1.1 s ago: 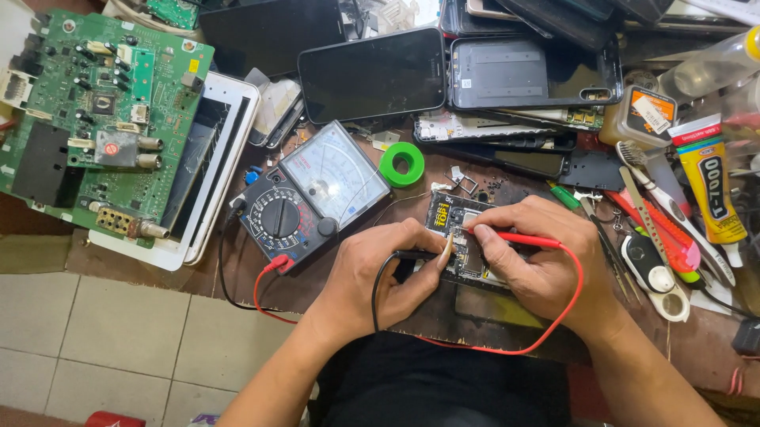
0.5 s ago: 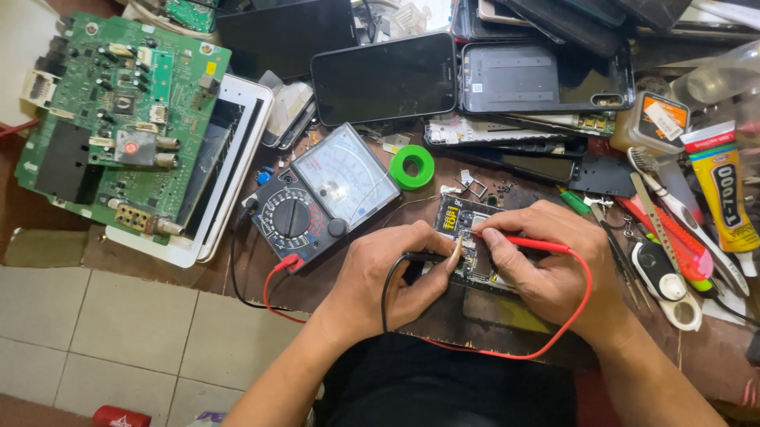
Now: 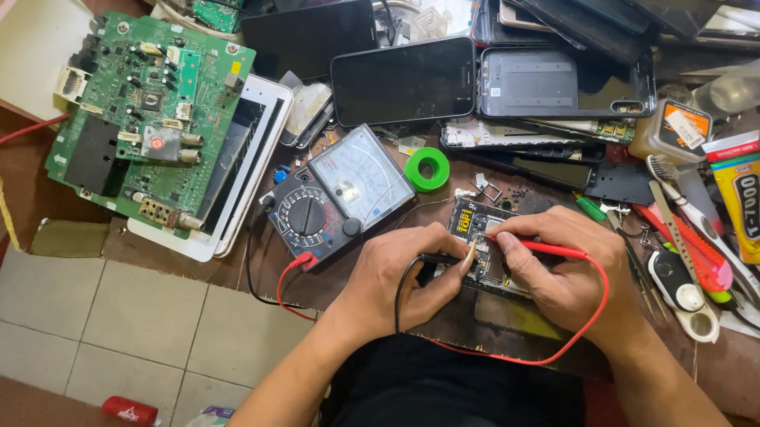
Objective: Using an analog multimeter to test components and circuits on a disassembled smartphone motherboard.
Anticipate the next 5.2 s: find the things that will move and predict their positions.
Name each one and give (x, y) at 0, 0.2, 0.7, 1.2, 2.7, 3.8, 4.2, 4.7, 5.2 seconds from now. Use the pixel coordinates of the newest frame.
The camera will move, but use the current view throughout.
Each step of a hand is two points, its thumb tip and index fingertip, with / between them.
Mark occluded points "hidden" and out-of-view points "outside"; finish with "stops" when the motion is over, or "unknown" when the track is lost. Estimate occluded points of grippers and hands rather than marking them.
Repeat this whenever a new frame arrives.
red multimeter probe: (546, 248) (547, 249) (547, 248) (547, 256) (544, 258) (541, 257) (544, 257) (580, 264) (612, 390)
black multimeter probe: (441, 259) (441, 259) (441, 258) (441, 258) (441, 259) (439, 259) (441, 260) (444, 265) (502, 368)
left hand: (468, 260)/(461, 258) (468, 259)/(461, 259) (468, 259)/(463, 255) (469, 260)/(464, 256) (470, 259)/(468, 257) (470, 265)/(462, 255) (470, 267)/(466, 256) (472, 269)/(467, 261) (492, 402)/(479, 404)
right hand: (501, 237)/(493, 234) (499, 238)/(494, 234) (503, 237)/(494, 234) (501, 244)/(493, 241) (498, 245)/(493, 244) (511, 244)/(508, 244) (508, 244)/(505, 244) (531, 249)/(524, 240) outside/(584, 389)

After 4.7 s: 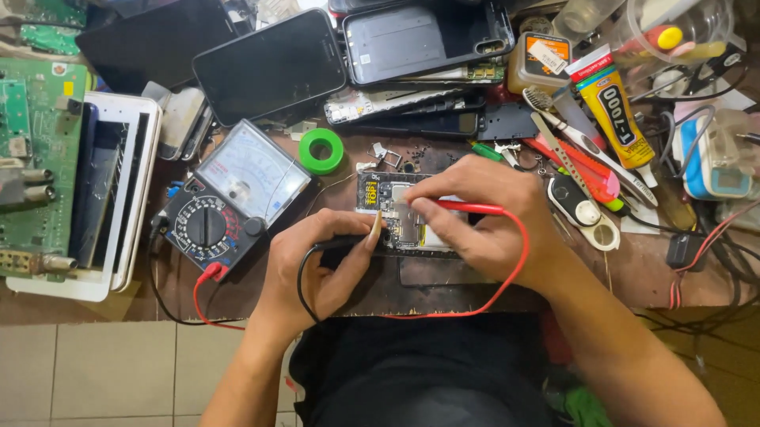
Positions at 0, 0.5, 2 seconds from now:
red multimeter probe: (463, 206) (528, 318) hidden
black multimeter probe: (344, 241) (410, 326) hidden
disassembled smartphone with exposed motherboard: (432, 217) (432, 217) (452, 183)
left hand: (372, 238)/(367, 231) (404, 361)/(396, 365) (410, 244)/(379, 168)
right hand: (417, 204)/(410, 197) (544, 356)/(505, 324) (506, 203)/(489, 183)

